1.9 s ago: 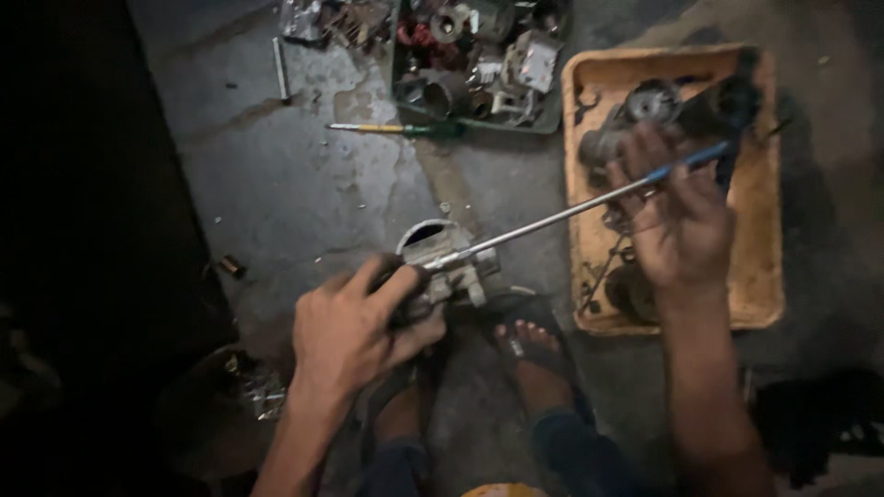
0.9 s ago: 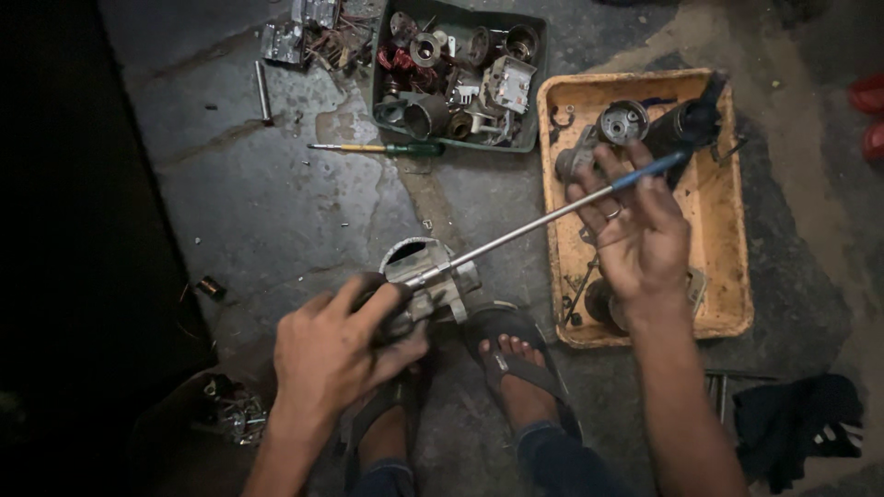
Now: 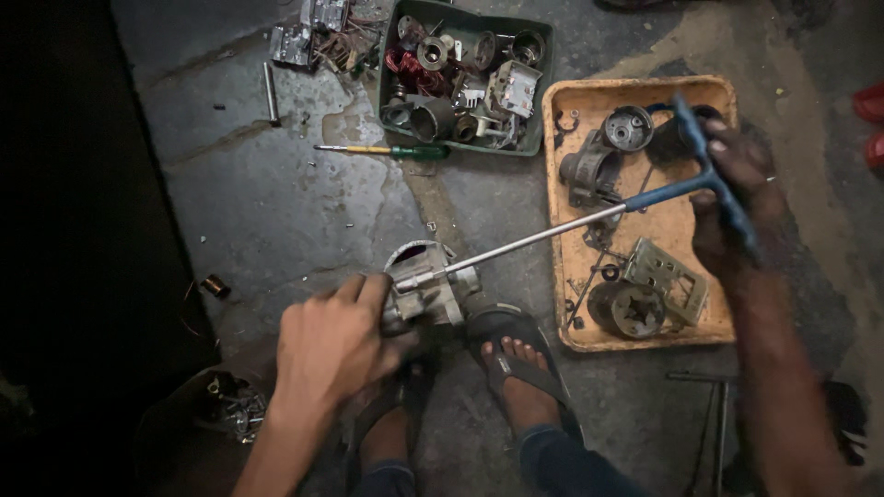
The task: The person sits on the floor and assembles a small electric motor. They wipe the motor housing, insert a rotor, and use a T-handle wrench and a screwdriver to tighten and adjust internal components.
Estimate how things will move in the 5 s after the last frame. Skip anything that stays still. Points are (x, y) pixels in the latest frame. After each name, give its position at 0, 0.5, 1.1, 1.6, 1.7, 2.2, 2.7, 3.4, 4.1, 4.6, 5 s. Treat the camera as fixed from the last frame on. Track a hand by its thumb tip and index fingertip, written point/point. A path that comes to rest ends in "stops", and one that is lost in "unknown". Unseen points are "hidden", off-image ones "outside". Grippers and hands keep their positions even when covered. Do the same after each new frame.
blue T-handle socket wrench: (587, 220) (591, 248) (654, 244) (591, 237) (595, 232) (597, 225) stops
grey metal motor housing: (420, 289) (421, 290) (422, 296) (423, 291) (423, 289) (426, 268) (424, 259) stops
left hand: (413, 340)/(383, 285) (409, 345)/(380, 288) (381, 365)/(398, 288) (377, 376)/(417, 285) (380, 374)/(418, 283) (394, 330)/(417, 265) (393, 284)/(411, 250) (417, 294)/(406, 236) stops
right hand: (695, 194)/(714, 152) (690, 188)/(688, 233) (745, 223)/(746, 244) (658, 226)/(681, 224) (634, 244)/(653, 234) (563, 263)/(560, 258) (534, 247)/(541, 235) (444, 263)/(451, 261) (441, 273)/(448, 270) (441, 271)/(448, 265) (446, 273)/(453, 265)

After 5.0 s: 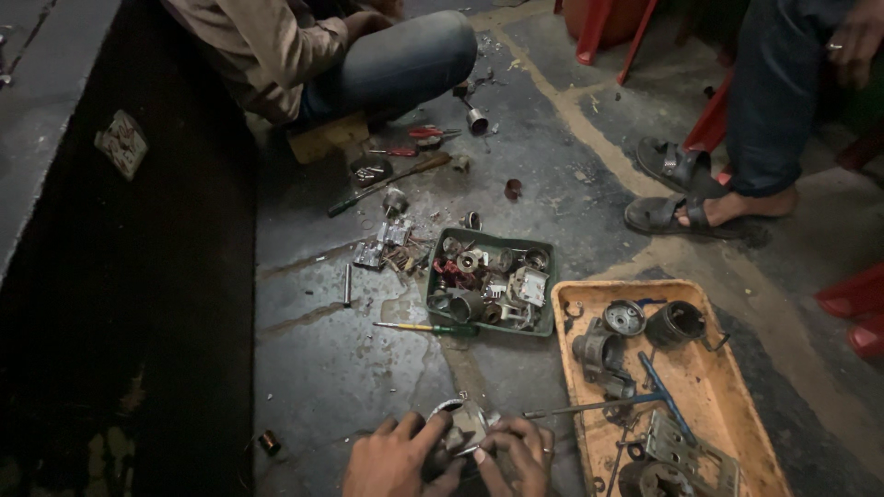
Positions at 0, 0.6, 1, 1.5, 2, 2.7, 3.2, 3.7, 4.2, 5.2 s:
grey metal motor housing: (461, 431) (460, 430) (458, 430) (459, 431) (459, 433) (460, 443) (444, 456) (445, 458) (419, 480) (501, 424)
left hand: (450, 477)/(447, 411) (450, 480)/(447, 410) (449, 482)/(447, 412) (443, 484)/(447, 415) (436, 467)/(437, 419) (446, 486)/(437, 427) outside/(438, 426) outside/(419, 440) outside/(366, 476) (482, 465)/(461, 403)
right hand: (481, 454)/(488, 444) (475, 462)/(479, 454) (472, 467)/(477, 456) (464, 469)/(470, 457) (463, 472)/(472, 467) (465, 495)/(464, 473) (461, 488)/(465, 472) (462, 490)/(476, 455) outside/(446, 460) (521, 446)/(538, 403)

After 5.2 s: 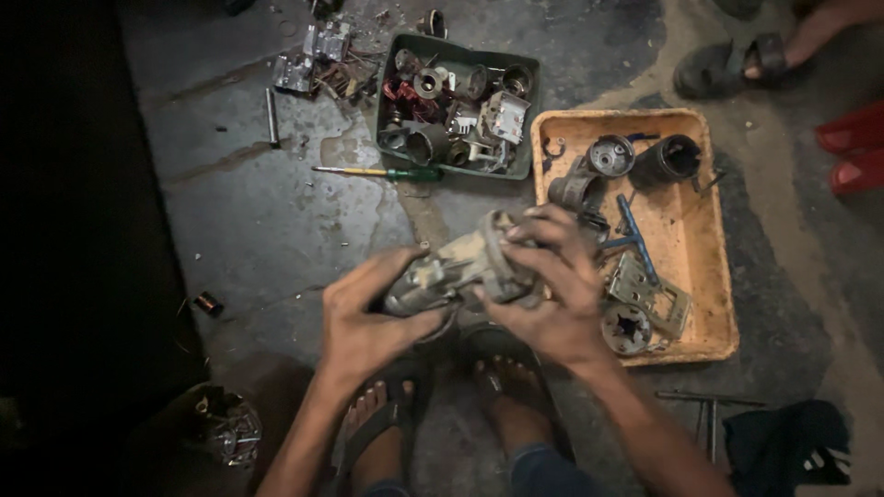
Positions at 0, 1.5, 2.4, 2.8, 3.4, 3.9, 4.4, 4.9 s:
grey metal motor housing: (463, 269) (449, 292) (446, 256) (439, 255) (445, 260) (457, 280) (448, 279) (438, 275)
copper-wound rotor: hidden hidden (425, 343) (422, 341) (439, 320) hidden hidden hidden
left hand: (441, 311)/(416, 250) (435, 331)/(421, 263) (431, 261)/(398, 227) (419, 253)/(375, 230) (431, 269)/(398, 235) (451, 323)/(442, 258) (427, 326)/(415, 252) (420, 315)/(405, 241)
right hand: (483, 290)/(506, 247) (472, 316)/(487, 295) (398, 399)/(400, 403) (403, 394)/(405, 401) (425, 367)/(418, 362) (409, 357)/(415, 347) (407, 368)/(403, 359) (448, 299)/(448, 276)

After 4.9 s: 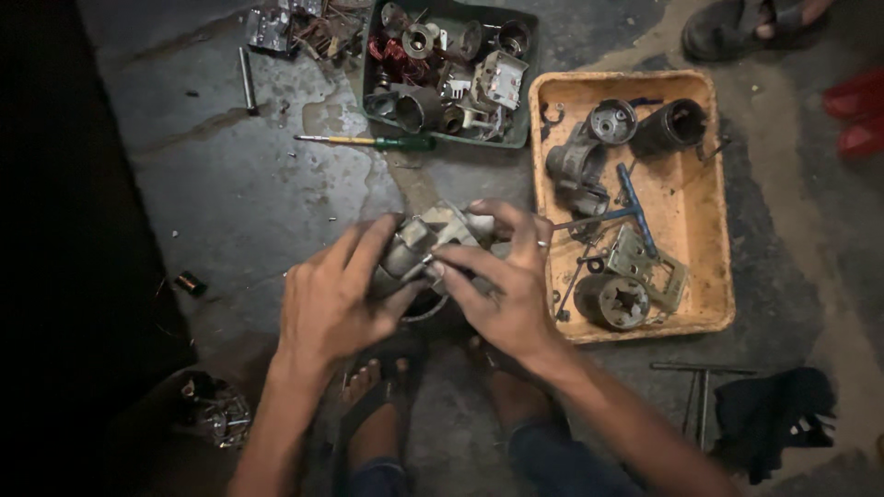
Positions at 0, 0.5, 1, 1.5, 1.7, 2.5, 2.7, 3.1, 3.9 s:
grey metal motor housing: (431, 248) (433, 250) (444, 251) (435, 259) (444, 264) (438, 242) (442, 243) (441, 246) (441, 250)
green and yellow screwdriver: (366, 141) (366, 141) (366, 141) (366, 141) (359, 136) (453, 131) (557, 95) (614, 264) (547, 242)
left hand: (412, 291)/(395, 213) (425, 290)/(415, 240) (434, 287)/(412, 246) (431, 297)/(429, 267) (443, 292)/(441, 281) (440, 278)/(425, 243) (437, 280)/(424, 245) (428, 280)/(404, 243) (429, 284)/(402, 248)
right hand: (442, 274)/(442, 250) (444, 280)/(451, 269) (488, 232)/(490, 240) (395, 169)/(378, 140) (397, 166)/(372, 141) (506, 167)/(493, 130) (614, 150)/(582, 90) (630, 258)/(613, 208) (569, 251)/(567, 213)

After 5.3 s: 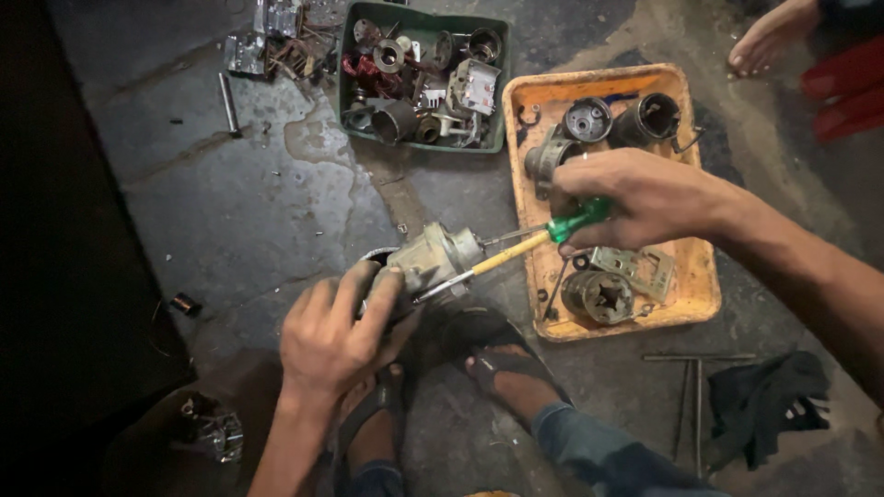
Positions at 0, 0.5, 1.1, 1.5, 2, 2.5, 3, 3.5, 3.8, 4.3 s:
grey metal motor housing: (421, 266) (424, 271) (421, 272) (419, 268) (417, 262) (418, 259) (416, 257) (419, 253) stops
green and yellow screwdriver: (511, 253) (515, 258) (510, 266) (507, 257) (494, 258) (498, 257) (501, 252) stops
left hand: (408, 307)/(392, 268) (408, 311)/(397, 275) (404, 311)/(396, 279) (413, 314)/(394, 274) (407, 306)/(386, 264) (411, 298)/(388, 258) (413, 293)/(390, 259) (409, 283)/(390, 254) (407, 278)/(387, 251) (395, 268)/(387, 248)
right hand: (567, 249)/(563, 222) (565, 251)/(573, 237) (566, 242)/(586, 242) (558, 233)/(566, 220) (543, 247)/(547, 235) (545, 249)/(537, 231) (550, 250)/(538, 223) (554, 253)/(540, 225) (550, 244)/(541, 229) (543, 232)/(538, 220)

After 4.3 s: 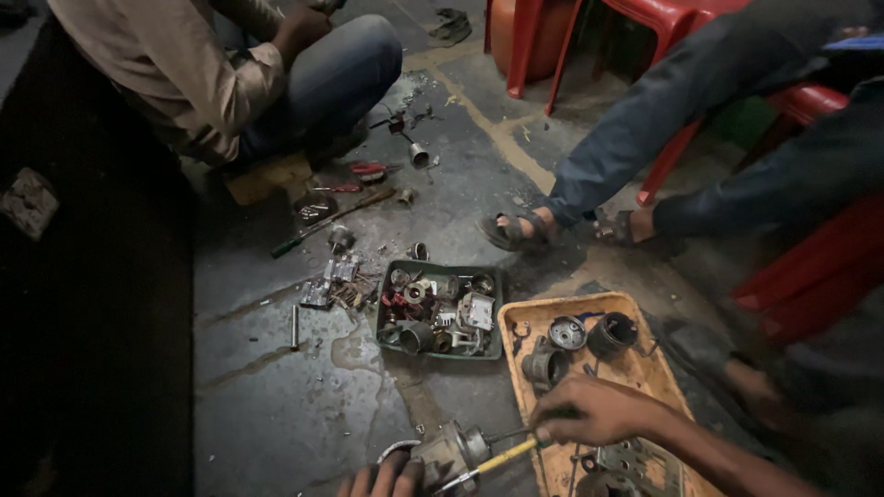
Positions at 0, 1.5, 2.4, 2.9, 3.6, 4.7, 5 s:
grey metal motor housing: (438, 458) (440, 467) (441, 482) (443, 484) (446, 487) (439, 494) (438, 496)
green and yellow screwdriver: (506, 456) (510, 463) (514, 487) (526, 494) outside outside outside
left hand: (415, 483)/(410, 460) outside/(413, 460) outside/(415, 481) outside/(419, 482) outside/(430, 481) outside/(416, 494) outside
right hand: (544, 439)/(540, 428) (559, 463)/(541, 441) (549, 471)/(555, 457) (563, 492)/(558, 484) outside (544, 487)/(575, 493) outside/(563, 467)

